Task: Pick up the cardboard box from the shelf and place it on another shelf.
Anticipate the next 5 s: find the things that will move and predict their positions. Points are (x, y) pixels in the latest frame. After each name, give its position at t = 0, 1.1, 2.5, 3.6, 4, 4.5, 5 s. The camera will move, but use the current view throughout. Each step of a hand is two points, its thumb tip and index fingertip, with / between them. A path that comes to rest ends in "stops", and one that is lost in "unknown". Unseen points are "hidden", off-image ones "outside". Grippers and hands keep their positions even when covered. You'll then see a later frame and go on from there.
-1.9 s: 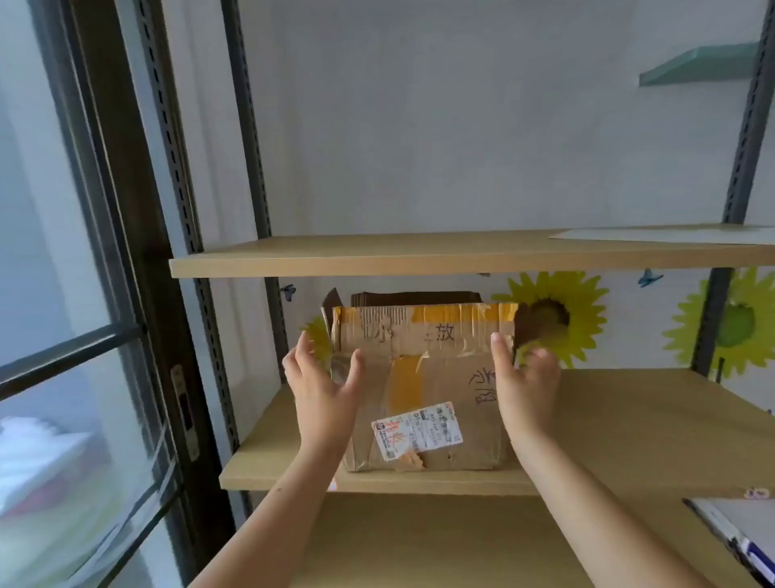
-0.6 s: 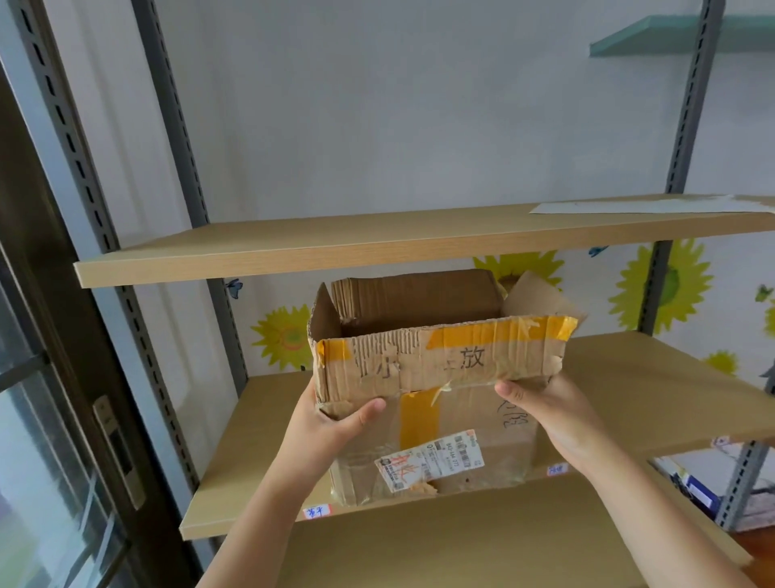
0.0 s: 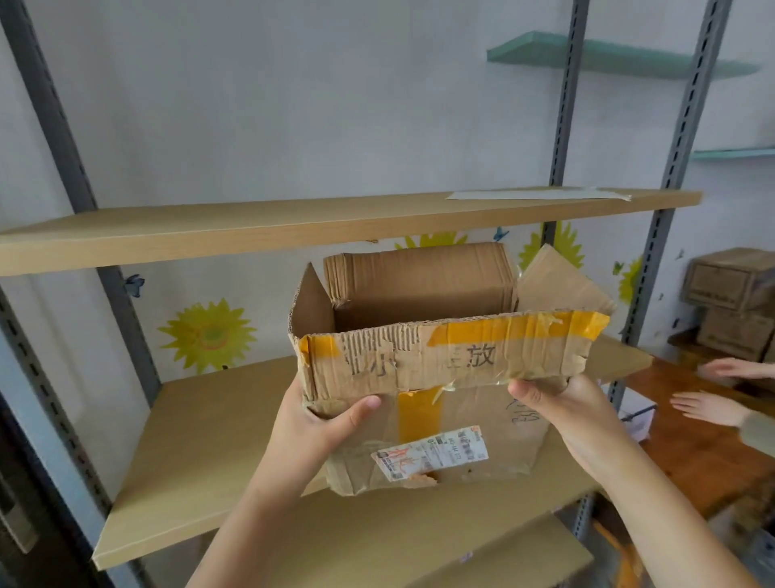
small cardboard box with yellow tape: (442, 376) outside outside hidden hidden hidden hidden
left hand: (380, 402)/(364, 367) (726, 425)/(721, 391) outside unknown
right hand: (526, 400)/(497, 366) outside unknown

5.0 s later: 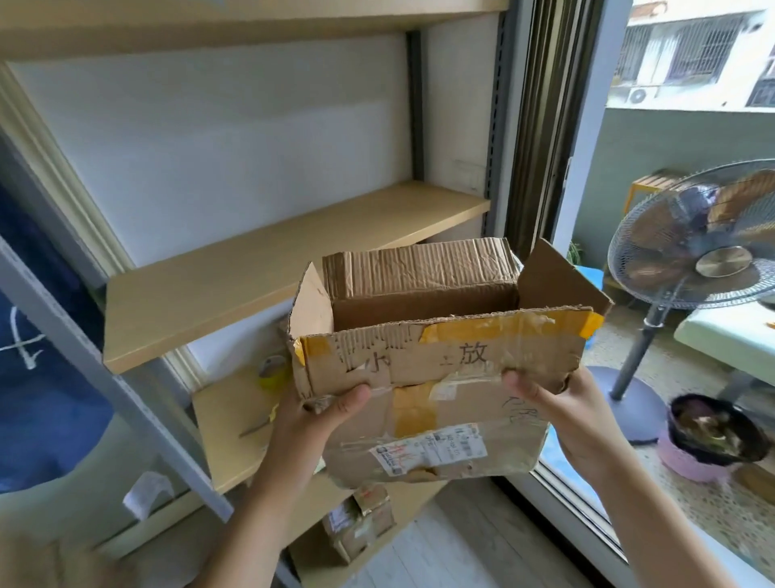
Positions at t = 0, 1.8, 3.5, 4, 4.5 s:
small cardboard box with yellow tape: (438, 364) hidden hidden hidden (468, 383)

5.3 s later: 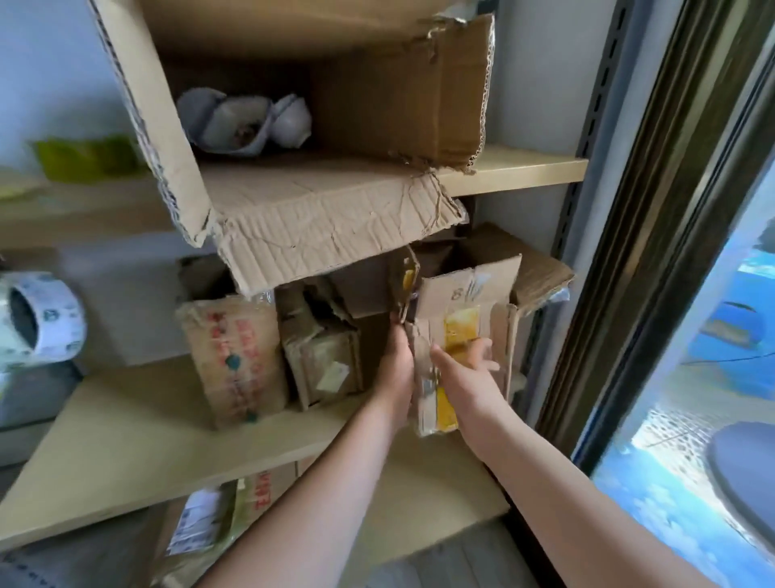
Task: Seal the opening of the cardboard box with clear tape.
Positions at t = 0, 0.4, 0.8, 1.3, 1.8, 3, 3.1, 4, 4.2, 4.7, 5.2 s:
small cardboard box with yellow tape: (466, 327) (496, 340) (457, 347) (366, 398) (374, 378) (265, 442) (234, 457) (183, 435) (184, 436) (211, 452) (200, 448)
left hand: (400, 316)/(445, 331) (473, 370)/(432, 347) (401, 351)/(358, 351) (317, 363)/(269, 375) (280, 384)/(266, 383) (200, 390)/(193, 385) (174, 397)/(171, 392) (140, 420)/(146, 388) (146, 415)/(165, 386) (4, 508)/(72, 452) (187, 404)/(171, 403)
right hand: (431, 337)/(486, 332) (492, 373)/(542, 345) (434, 391)/(456, 382) (390, 482)/(385, 438) (468, 393)/(470, 346) (385, 367)/(378, 318) (378, 377)/(368, 327) (344, 363)/(332, 333) (344, 367)/(331, 318) (327, 358)/(314, 325) (324, 356)/(323, 333)

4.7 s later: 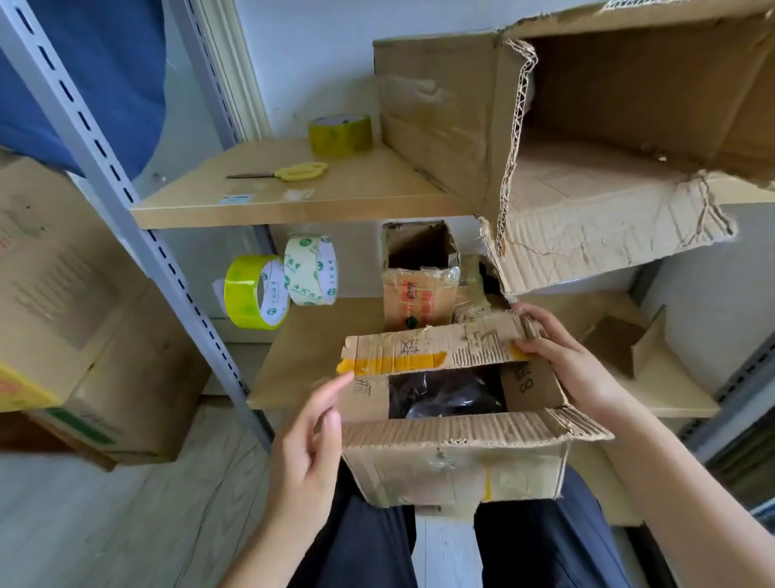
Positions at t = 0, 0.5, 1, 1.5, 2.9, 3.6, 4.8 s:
small cardboard box with yellow tape: (458, 412) (454, 412) (448, 386) (439, 413) (445, 409) stops
clear tape roll with white and green core: (311, 270) (311, 270) (311, 270) (311, 270) (311, 270) (306, 286) (276, 347)
left hand: (330, 407)/(349, 377) (391, 351)/(373, 344) (362, 329)/(358, 310) (348, 367)/(355, 342) (279, 314)/(280, 306) (293, 227)/(308, 243) (291, 283)/(320, 289)
right hand: (518, 344)/(508, 310) (518, 342)/(515, 319) (533, 338)/(535, 303) (532, 359)/(532, 330) (378, 304)/(374, 293) (304, 208)/(301, 231) (356, 240)/(350, 244)

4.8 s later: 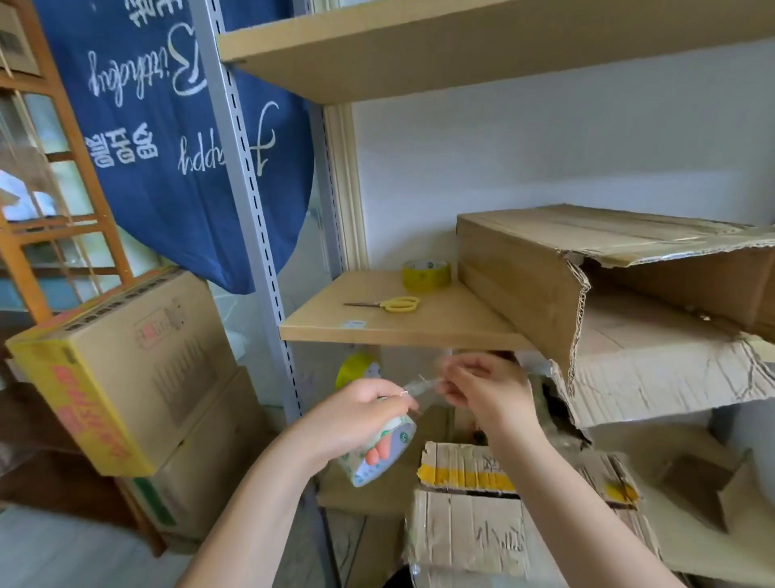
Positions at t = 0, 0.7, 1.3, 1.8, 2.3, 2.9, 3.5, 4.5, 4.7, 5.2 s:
small cardboard box with yellow tape: (521, 515) (521, 515) (521, 515) (520, 540) (517, 530) (518, 522) (522, 531) (530, 532) (523, 528) (529, 517)
clear tape roll with white and green core: (378, 446) (392, 479) (395, 491) (388, 497) (380, 498) (389, 512) (389, 510) (382, 494) (404, 499) (393, 494)
left hand: (404, 397)/(422, 403) (444, 452)/(414, 460) (440, 468)/(405, 477) (437, 470)/(397, 486) (436, 471)/(396, 486) (431, 479)/(399, 501) (435, 478)/(402, 503) (473, 468)/(480, 429) (422, 470)/(416, 449) (407, 468)/(384, 486)
right hand: (448, 364)/(444, 367) (681, 486)/(675, 489) (646, 499)/(647, 504) (522, 585)/(523, 439) (523, 577)/(487, 450) (473, 475)/(475, 425) (501, 578)/(476, 451) (588, 480)/(591, 434) (580, 468)/(589, 430) (411, 544)/(407, 445)

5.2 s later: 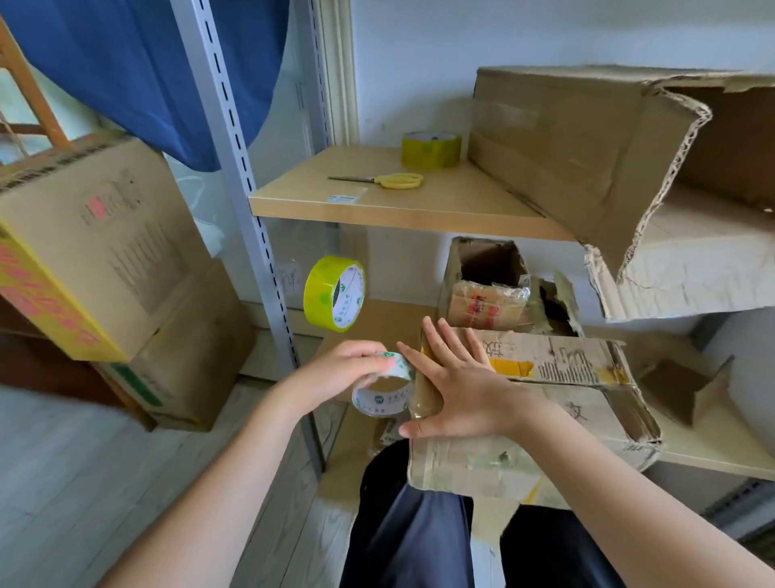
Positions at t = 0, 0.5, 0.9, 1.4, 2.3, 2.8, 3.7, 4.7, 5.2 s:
small cardboard box with yellow tape: (530, 412) (526, 409) (528, 405) (493, 413) stops
clear tape roll with white and green core: (383, 386) (385, 399) (385, 400) (386, 395) (363, 389) (365, 390) (363, 389) (361, 401) (352, 401)
yellow-handled scissors: (383, 181) (383, 181) (383, 181) (382, 176) (389, 444) (396, 413) (396, 417) (461, 171) (460, 183)
left hand: (398, 361)/(373, 377) (418, 387)/(404, 393) (404, 378)/(393, 397) (400, 375)/(399, 366) (390, 361)/(390, 365) (387, 363)/(394, 364) (389, 361)/(391, 371) (393, 361)/(397, 370) (381, 356)/(386, 364)
right hand: (399, 432)/(399, 339) (407, 362)/(436, 307) (406, 363)/(427, 313) (406, 174)/(403, 177) (373, 433)/(394, 484) (386, 389)/(389, 445) (391, 400)/(389, 445) (473, 174)/(475, 186) (388, 296)/(411, 314)

